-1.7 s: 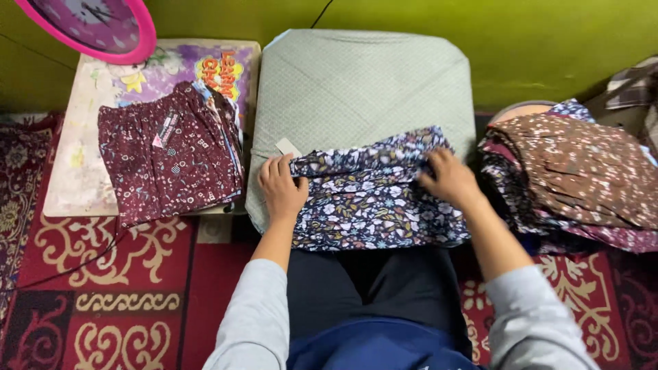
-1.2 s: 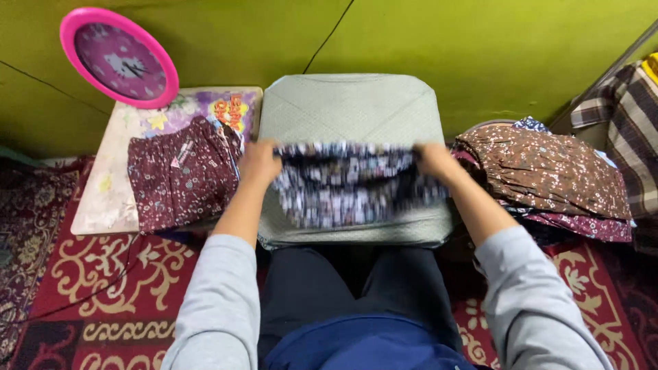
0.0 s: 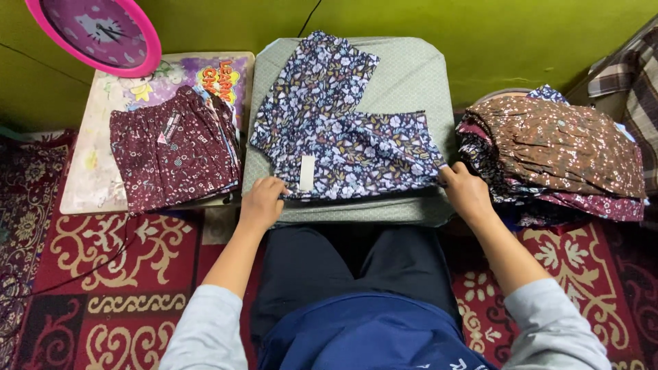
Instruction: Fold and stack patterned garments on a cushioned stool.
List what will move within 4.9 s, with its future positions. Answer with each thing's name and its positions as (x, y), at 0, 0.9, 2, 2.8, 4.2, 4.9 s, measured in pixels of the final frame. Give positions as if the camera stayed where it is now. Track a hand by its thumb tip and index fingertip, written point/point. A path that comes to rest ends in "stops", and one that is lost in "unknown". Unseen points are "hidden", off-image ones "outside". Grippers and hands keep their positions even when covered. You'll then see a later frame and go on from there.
navy floral shorts: (331, 136) (332, 154) (327, 156) (349, 167) (354, 174) (366, 186)
left hand: (278, 202)/(282, 196) (313, 188)/(296, 164) (312, 189)/(292, 164) (307, 187)/(298, 188) (305, 174)/(288, 152) (304, 172)/(290, 155)
right hand: (451, 188)/(448, 181) (390, 176)/(403, 149) (370, 114)/(361, 111) (394, 159)/(395, 156) (390, 113)/(381, 92) (407, 154)/(403, 144)

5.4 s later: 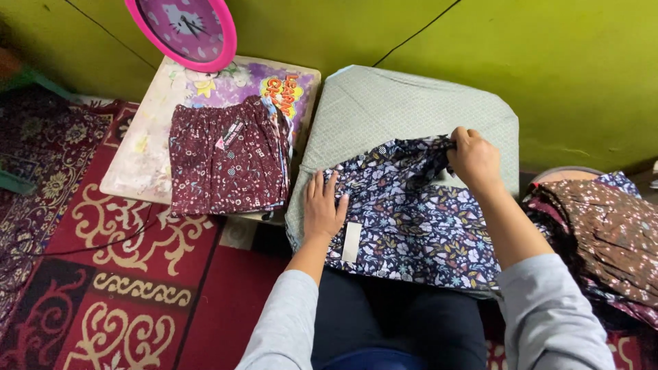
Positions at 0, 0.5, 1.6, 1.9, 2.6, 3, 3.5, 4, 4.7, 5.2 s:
navy floral shorts: (409, 216) (402, 239) (396, 164) (398, 195) (390, 197) (391, 195) (394, 199) (404, 211) (419, 221) (414, 218)
left hand: (346, 196)/(335, 173) (343, 206)/(338, 184) (333, 212)/(338, 210) (333, 252)/(337, 243) (365, 230)/(351, 196) (364, 231)/(350, 197) (360, 230)/(356, 205) (354, 225)/(356, 214) (367, 211)/(356, 179) (367, 211)/(357, 178)
right hand: (454, 152)/(460, 142) (460, 253)/(466, 232) (515, 225)/(511, 224) (513, 282)/(516, 270) (457, 232)/(479, 209) (390, 242)/(402, 202) (445, 161)/(444, 157) (476, 207)/(480, 211) (385, 217)/(391, 186) (386, 191)/(392, 165)

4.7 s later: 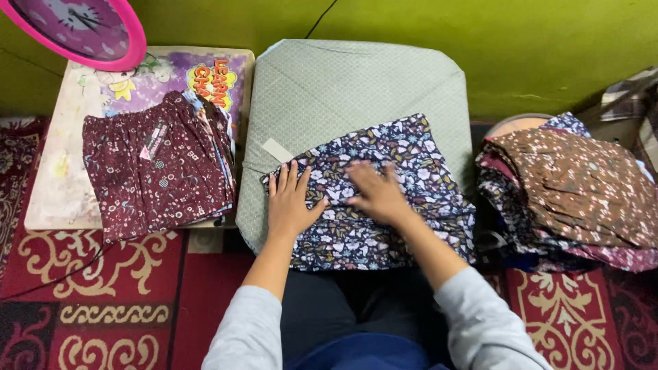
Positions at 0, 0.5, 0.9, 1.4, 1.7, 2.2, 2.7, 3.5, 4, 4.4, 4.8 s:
navy floral shorts: (378, 200) (374, 198) (370, 203) (375, 218) (365, 192) (367, 125) (369, 168) (359, 174) stops
left hand: (325, 200)/(308, 168) (325, 199)/(310, 167) (322, 194)/(307, 165) (308, 199)/(301, 174) (288, 154)/(287, 144) (294, 166)/(304, 162) (296, 242)/(302, 232) (334, 213)/(319, 178) (332, 187)/(319, 183) (311, 202)/(311, 192) (313, 186)/(311, 183)
right hand: (345, 202)/(347, 169) (342, 175)/(346, 146) (404, 124)/(406, 118) (441, 233)/(443, 211) (455, 172)/(451, 163) (466, 179)/(463, 174) (463, 244)/(469, 239) (427, 210)/(450, 185) (420, 196)/(434, 171) (437, 221)/(443, 210) (438, 219)/(442, 204)

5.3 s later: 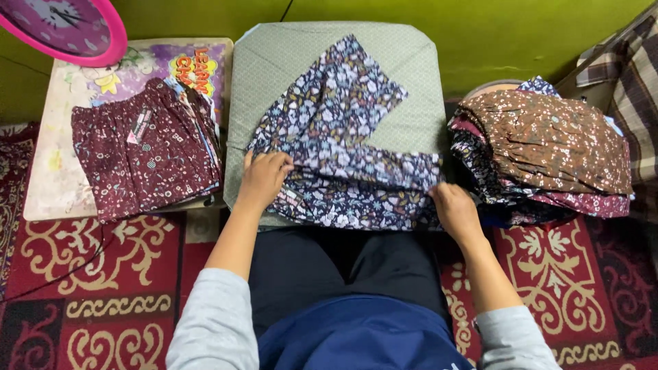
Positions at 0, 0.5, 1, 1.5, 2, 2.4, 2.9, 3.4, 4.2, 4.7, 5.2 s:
navy floral shorts: (339, 156) (331, 178) (319, 180) (323, 185) (355, 195) (359, 100) (347, 156) (344, 167) (349, 170) (340, 172) (348, 172)
left hand: (291, 167)/(288, 165) (266, 231)/(258, 227) (263, 246)/(260, 241) (263, 250)/(262, 243) (233, 197)/(232, 173) (238, 129)/(249, 112) (268, 208)/(276, 200) (281, 190)/(282, 179) (317, 195)/(296, 162) (315, 190)/(293, 159) (296, 186)/(275, 156)
right hand: (432, 193)/(437, 196) (439, 168)/(438, 169) (375, 143)/(376, 140) (383, 149)/(379, 146) (519, 126)/(516, 114) (478, 91)/(468, 90) (432, 185)/(429, 184) (406, 178)/(408, 162) (318, 192)/(326, 153) (372, 159)/(389, 127) (433, 199)/(424, 192)

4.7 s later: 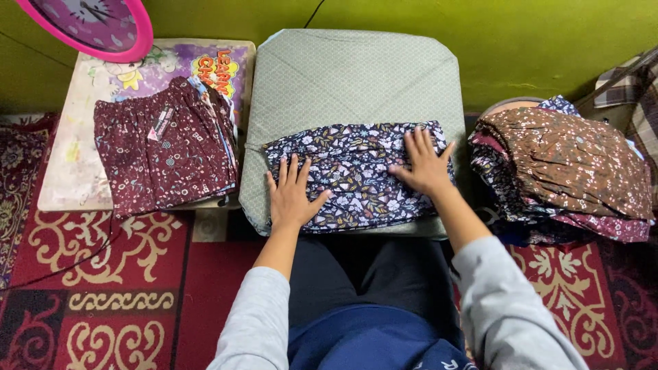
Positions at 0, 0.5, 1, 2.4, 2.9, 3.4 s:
left hand: (329, 192)/(308, 161) (312, 188)/(292, 157) (313, 193)/(276, 161) (319, 179)/(293, 155) (298, 186)/(279, 161) (327, 190)/(293, 154)
right hand: (386, 165)/(405, 133) (447, 207)/(438, 200) (332, 194)/(326, 168) (389, 191)/(406, 163) (309, 211)/(303, 192) (449, 177)/(466, 164)

